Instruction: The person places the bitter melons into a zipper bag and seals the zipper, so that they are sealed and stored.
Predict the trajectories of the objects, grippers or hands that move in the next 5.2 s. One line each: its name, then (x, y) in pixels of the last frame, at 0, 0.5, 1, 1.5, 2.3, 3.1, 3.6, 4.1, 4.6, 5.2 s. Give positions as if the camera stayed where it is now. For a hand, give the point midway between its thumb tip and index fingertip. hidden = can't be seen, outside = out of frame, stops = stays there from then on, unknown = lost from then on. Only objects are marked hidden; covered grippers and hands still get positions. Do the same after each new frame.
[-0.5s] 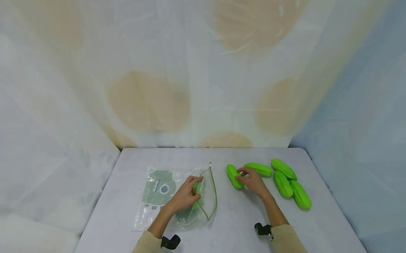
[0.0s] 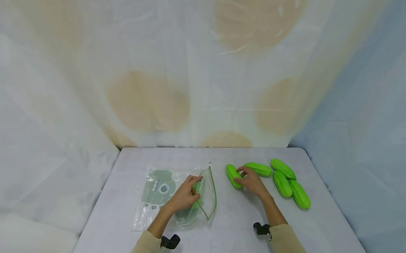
green bitter melon: (235, 176) (235, 176) (234, 177) (234, 177) (234, 177) (233, 176) (231, 178) (230, 178) (230, 178) (227, 179)

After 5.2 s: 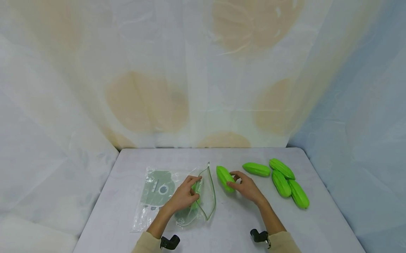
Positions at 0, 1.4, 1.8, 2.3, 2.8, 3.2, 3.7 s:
green bitter melon: (226, 179) (216, 186) (212, 188) (210, 190) (209, 192) stops
right hand: (228, 179) (219, 185) (215, 187) (211, 189) stops

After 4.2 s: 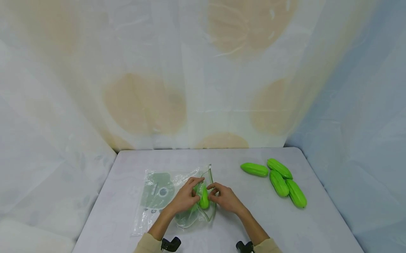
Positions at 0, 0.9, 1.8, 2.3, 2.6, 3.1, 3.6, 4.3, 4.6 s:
right hand: (209, 192) (208, 193) (208, 193) (209, 192) (211, 191) (223, 185) (239, 180) (255, 170) (256, 167)

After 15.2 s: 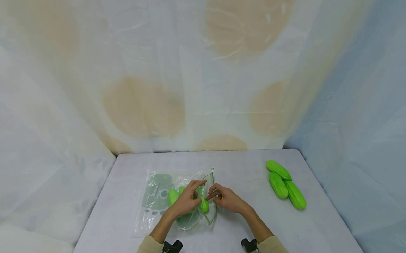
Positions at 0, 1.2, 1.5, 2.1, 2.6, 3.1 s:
right hand: (213, 197) (211, 198) (213, 197) (230, 193) (254, 185) unknown

